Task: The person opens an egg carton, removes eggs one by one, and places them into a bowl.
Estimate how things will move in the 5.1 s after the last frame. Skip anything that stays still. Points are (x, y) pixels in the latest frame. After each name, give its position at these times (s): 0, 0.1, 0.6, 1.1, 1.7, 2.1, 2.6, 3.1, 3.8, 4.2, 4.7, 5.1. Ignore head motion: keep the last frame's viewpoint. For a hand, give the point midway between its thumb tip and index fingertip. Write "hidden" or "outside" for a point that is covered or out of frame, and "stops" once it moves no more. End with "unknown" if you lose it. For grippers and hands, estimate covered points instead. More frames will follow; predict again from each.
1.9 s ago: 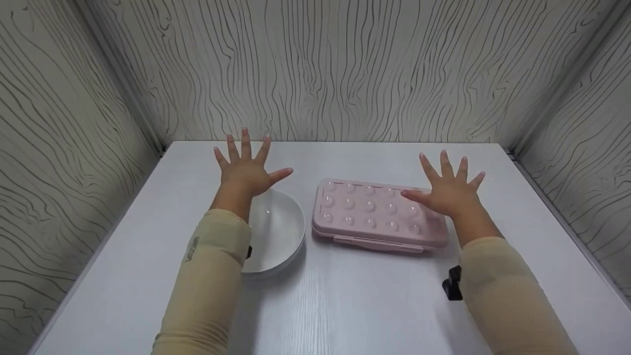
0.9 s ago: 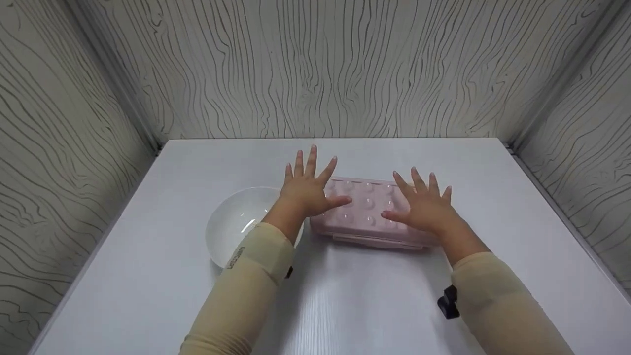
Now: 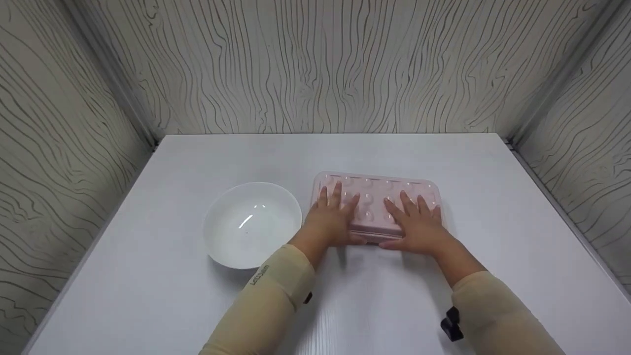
left hand: (369, 225) (368, 229) (357, 225) (355, 226) (354, 225) (355, 224) (357, 222) (358, 222) (359, 221) (360, 221) (360, 222) (359, 226)
right hand: (391, 230) (391, 233) (398, 233) (403, 227) (404, 228) stops

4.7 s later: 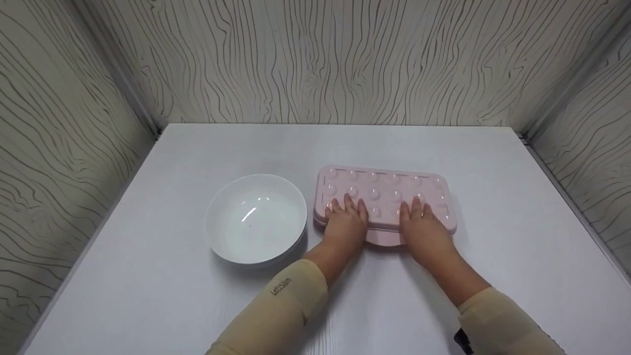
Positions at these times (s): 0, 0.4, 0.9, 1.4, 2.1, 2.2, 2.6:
pink egg carton lid: (385, 198) (384, 200) (383, 198) (385, 188) (388, 171) (388, 167) (389, 154)
left hand: (366, 217) (365, 221) (363, 221) (344, 207) (333, 178) (331, 171) (333, 153)
right hand: (416, 224) (415, 229) (418, 230) (442, 214) (462, 181) (465, 173) (472, 152)

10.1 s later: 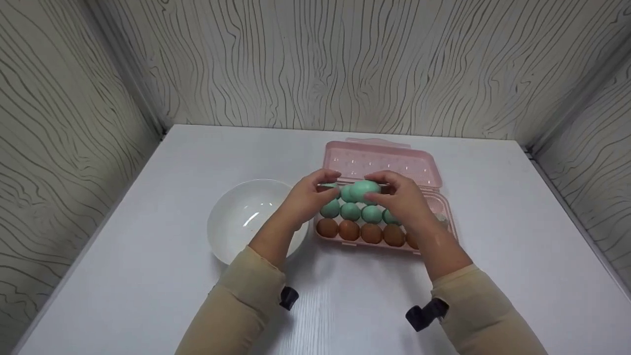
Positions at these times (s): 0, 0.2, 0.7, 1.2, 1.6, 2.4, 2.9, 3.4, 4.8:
green egg: (365, 190) (355, 192) (349, 191) (345, 191) (338, 187) (297, 172) (281, 184) (275, 205) (261, 236)
left hand: (350, 191) (356, 194) (361, 200) (358, 201) (349, 195) (308, 181) (293, 193) (281, 217) (271, 220)
right hand: (372, 194) (363, 195) (356, 197) (356, 196) (361, 191) (373, 190) (378, 190) (382, 188) (385, 190)

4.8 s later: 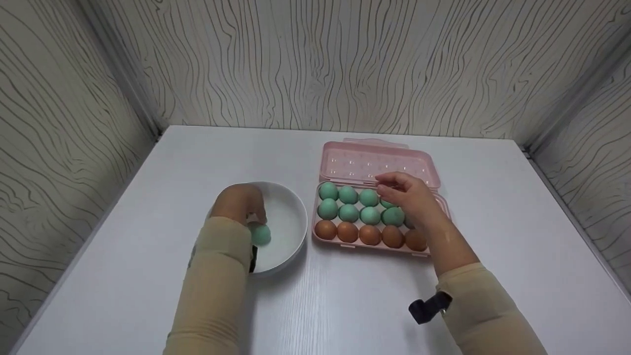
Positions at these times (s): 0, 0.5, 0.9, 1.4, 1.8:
left hand: (269, 222) (276, 216) (284, 199) (308, 177) (319, 173)
right hand: (384, 191) (385, 191) (389, 190) (402, 185) (413, 183)

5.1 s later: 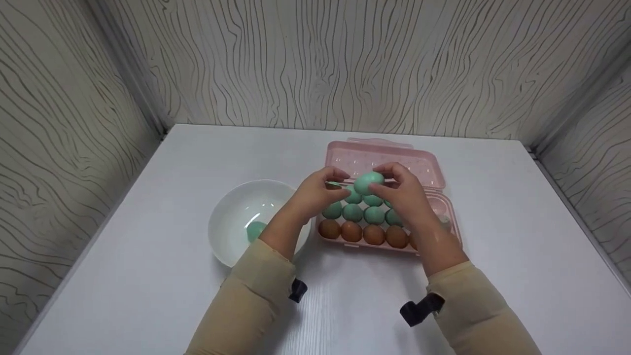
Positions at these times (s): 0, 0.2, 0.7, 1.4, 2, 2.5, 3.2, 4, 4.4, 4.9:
green egg: (369, 183) (361, 185) (354, 186) (337, 176) (308, 164) (292, 180) (281, 203) (276, 215) (275, 219) (264, 227)
left hand: (358, 194) (363, 194) (365, 196) (348, 185) (319, 173) (304, 191) (289, 212) (282, 223) (280, 223) (285, 212)
right hand: (378, 186) (371, 188) (362, 190) (370, 188) (383, 189) (394, 190) (401, 190) (403, 190) (403, 190) (408, 187)

